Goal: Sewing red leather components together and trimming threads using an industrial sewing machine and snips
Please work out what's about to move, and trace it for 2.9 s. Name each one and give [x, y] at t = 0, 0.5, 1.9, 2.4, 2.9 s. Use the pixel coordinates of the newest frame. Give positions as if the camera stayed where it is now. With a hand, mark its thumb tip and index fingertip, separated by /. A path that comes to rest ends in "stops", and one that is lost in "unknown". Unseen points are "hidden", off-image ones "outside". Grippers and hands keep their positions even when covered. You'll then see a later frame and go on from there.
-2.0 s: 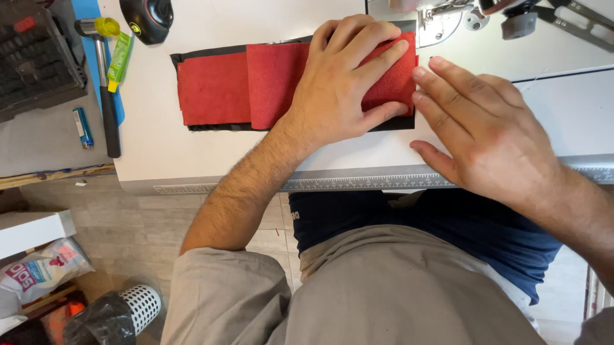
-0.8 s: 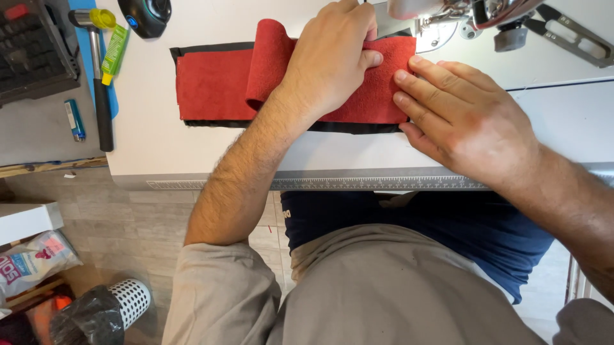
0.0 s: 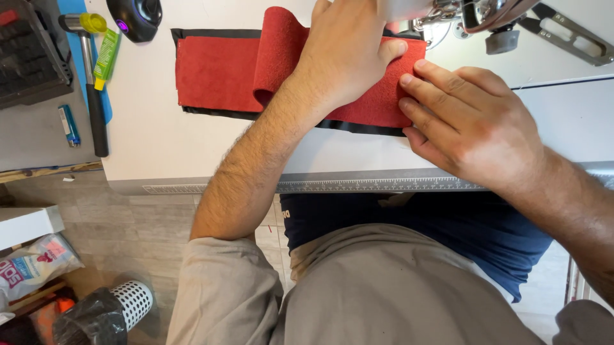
red leather piece with black lining: [296, 77] [297, 76] [295, 62] [298, 76] [299, 71]
left hand: [402, 44]/[393, 15] [399, 43]/[387, 14] [388, 17]/[367, 17] [402, 88]/[402, 77] [405, 81]/[406, 68]
right hand: [402, 123]/[403, 104] [403, 118]/[403, 101] [438, 90]/[435, 77] [418, 159]/[404, 135] [416, 155]/[408, 129]

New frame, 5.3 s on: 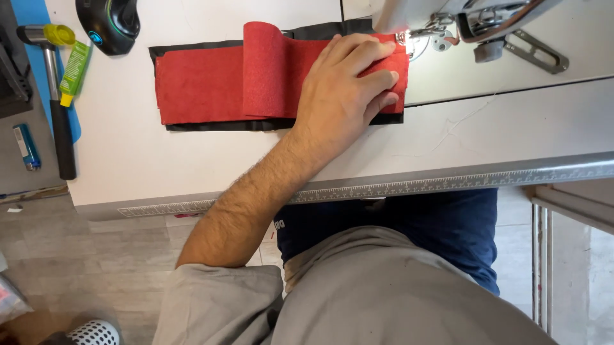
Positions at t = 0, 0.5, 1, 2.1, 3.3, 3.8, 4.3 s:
red leather piece with black lining: [280, 81] [278, 76] stops
left hand: [395, 93]/[385, 85] [391, 91]/[382, 81] [390, 88]/[380, 81] [387, 98]/[376, 87] [389, 85]/[379, 75] [390, 75]/[383, 67] [388, 77]/[389, 58]

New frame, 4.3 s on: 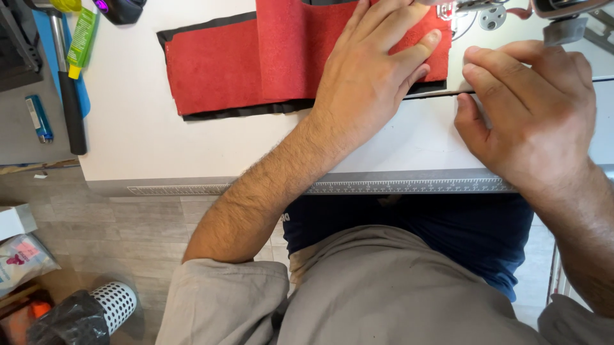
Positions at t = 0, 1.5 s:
left hand: [427, 65]/[432, 43] [417, 73]/[421, 43]
right hand: [469, 83]/[466, 66] [433, 100]/[438, 71]

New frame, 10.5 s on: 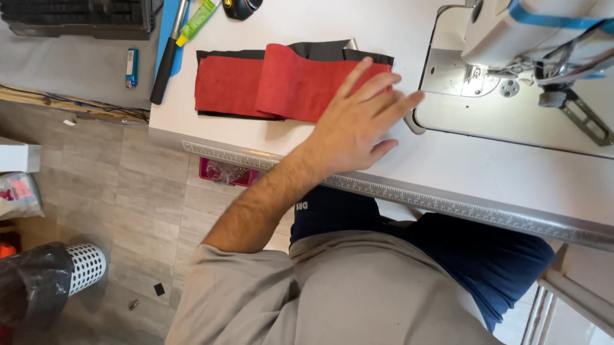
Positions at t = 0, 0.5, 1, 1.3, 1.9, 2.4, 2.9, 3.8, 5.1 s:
red leather piece with black lining: [294, 86] [294, 86] [298, 90] [298, 92] [298, 98] [297, 102] [299, 106] [299, 111] [306, 114]
black thread snips: hidden [474, 138] [400, 133] [475, 152] [421, 176] [403, 138] [402, 145] [398, 148] [464, 136]
left hand: [396, 144]/[422, 94] [392, 115]/[389, 95] [396, 111]/[372, 101] [373, 102]/[392, 90] [360, 138]/[394, 80] [356, 139]/[382, 77] [363, 147]/[391, 73] [367, 151]/[394, 83] [391, 168]/[405, 92]

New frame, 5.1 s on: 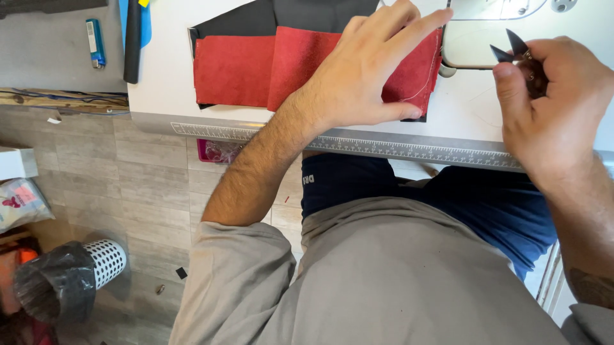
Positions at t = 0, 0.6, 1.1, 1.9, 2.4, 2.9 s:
red leather piece with black lining: [313, 67] [319, 67] [318, 68] [342, 58] [312, 41] [307, 47]
black thread snips: [524, 63] [497, 77] [474, 46] outside outside hidden
left hand: [423, 119]/[445, 13] [423, 39]/[419, 48] [409, 1]/[410, 5] [418, 43]/[414, 18] [408, 1]/outside outside
right hand: [503, 62]/[520, 57] [478, 81]/[498, 71] [460, 47]/[481, 52] [476, 99]/[495, 78] [554, 27]/[543, 47] outside

